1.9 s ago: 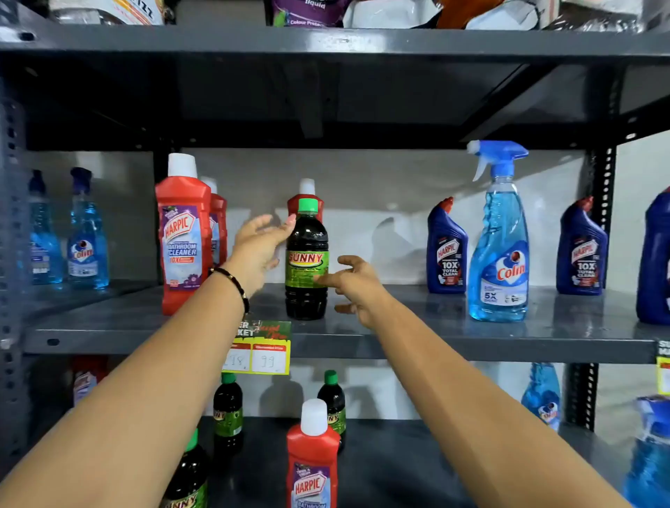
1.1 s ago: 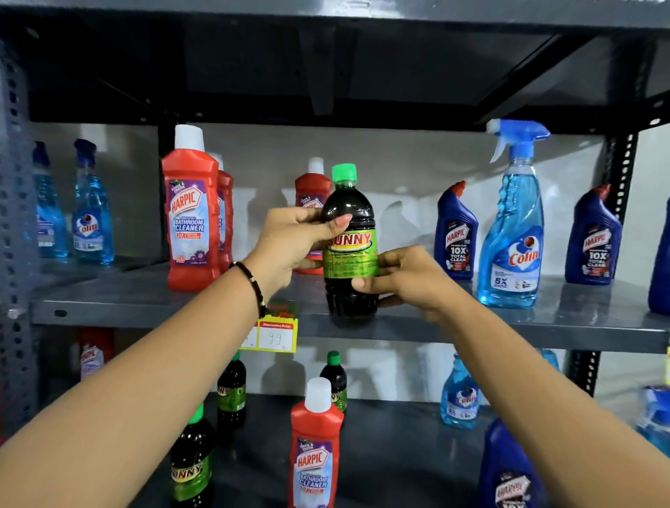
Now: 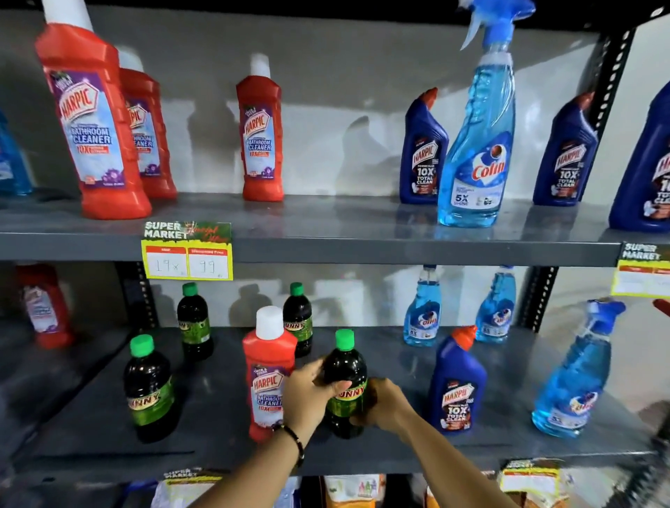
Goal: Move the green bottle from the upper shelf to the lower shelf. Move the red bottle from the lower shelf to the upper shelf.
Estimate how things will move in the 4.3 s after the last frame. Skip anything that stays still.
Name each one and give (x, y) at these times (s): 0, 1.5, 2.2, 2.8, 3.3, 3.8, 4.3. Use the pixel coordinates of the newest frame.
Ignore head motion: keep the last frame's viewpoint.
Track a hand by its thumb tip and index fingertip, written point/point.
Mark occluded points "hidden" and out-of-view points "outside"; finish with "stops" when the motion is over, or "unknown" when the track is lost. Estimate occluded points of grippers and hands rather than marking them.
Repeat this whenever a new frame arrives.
dark Sunny bottle with green cap: (344, 388) (292, 427) stops
red Harpic bathroom cleaner bottle: (269, 377) (265, 382) (175, 306) (237, 115) (243, 127) (244, 129) (243, 119)
left hand: (359, 382)/(346, 359) (278, 361)/(258, 327) (190, 220)/(183, 191) (244, 35)/(225, 45) (241, 53)/(230, 55) (239, 56)/(230, 55) (228, 82)/(186, 31)
right hand: (353, 422)/(350, 402) (268, 404)/(276, 383) (200, 322)/(209, 297) (238, 125)/(254, 120) (241, 131)/(258, 133) (242, 130)/(261, 136) (262, 151)/(284, 158)

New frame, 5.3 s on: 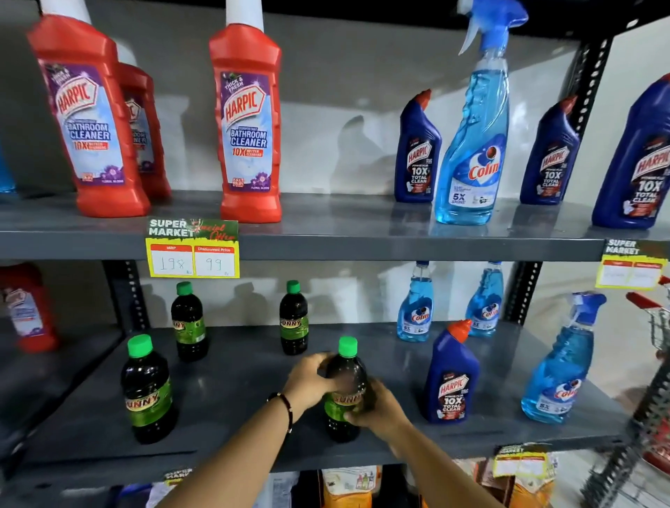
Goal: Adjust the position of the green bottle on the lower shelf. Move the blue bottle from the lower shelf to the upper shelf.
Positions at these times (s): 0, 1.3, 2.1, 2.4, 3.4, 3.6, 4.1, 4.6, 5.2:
dark Sunny bottle with green cap: (345, 393) (281, 396) (306, 382) stops
dark blue Harpic bottle with red cap: (451, 377) (451, 377) (451, 377) (451, 377) (470, 374) (493, 349) (493, 139) (397, 151) (391, 151)
left hand: (354, 382)/(335, 356) (291, 380)/(288, 362) (388, 384)/(381, 371) (460, 365)/(442, 322) (483, 352)/(476, 318) (516, 320)/(507, 287) (483, 35)/(491, 21) (386, 75)/(389, 55) (377, 84)/(375, 61)
right hand: (343, 422)/(352, 385) (283, 417)/(294, 386) (391, 391)/(384, 373) (478, 386)/(484, 372) (471, 411)/(469, 383) (497, 397)/(484, 362) (481, 196)/(473, 177) (394, 182)/(397, 172) (506, 169)/(513, 156)

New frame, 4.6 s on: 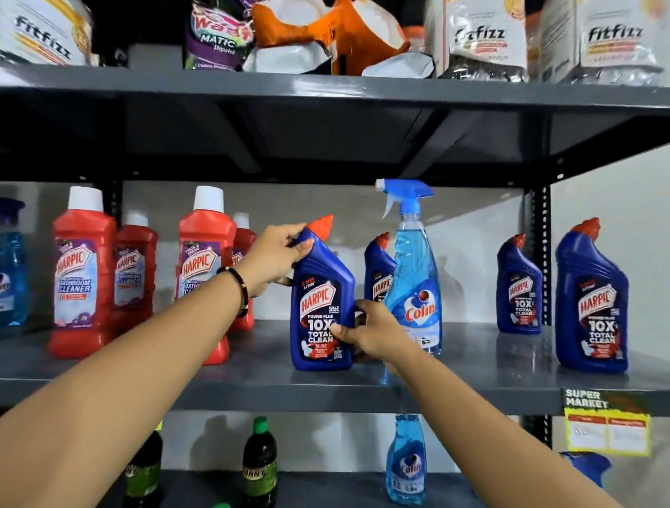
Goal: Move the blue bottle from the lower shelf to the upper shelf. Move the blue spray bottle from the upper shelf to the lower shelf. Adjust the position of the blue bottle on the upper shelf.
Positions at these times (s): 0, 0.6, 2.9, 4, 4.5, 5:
dark blue Harpic bottle with red cap: (322, 301) (319, 299) (324, 301) (324, 301) (332, 300) (428, 302)
blue Colin spray bottle: (412, 281) (412, 281) outside (437, 483) stops
left hand: (313, 240)/(319, 223) (309, 245)/(312, 226) outside (319, 259)/(288, 224) (334, 259)/(328, 242) (431, 262)/(406, 240)
right hand: (328, 326)/(335, 314) (433, 314)/(437, 301) outside (383, 328)/(395, 290) (344, 315)/(346, 302) (441, 318)/(436, 302)

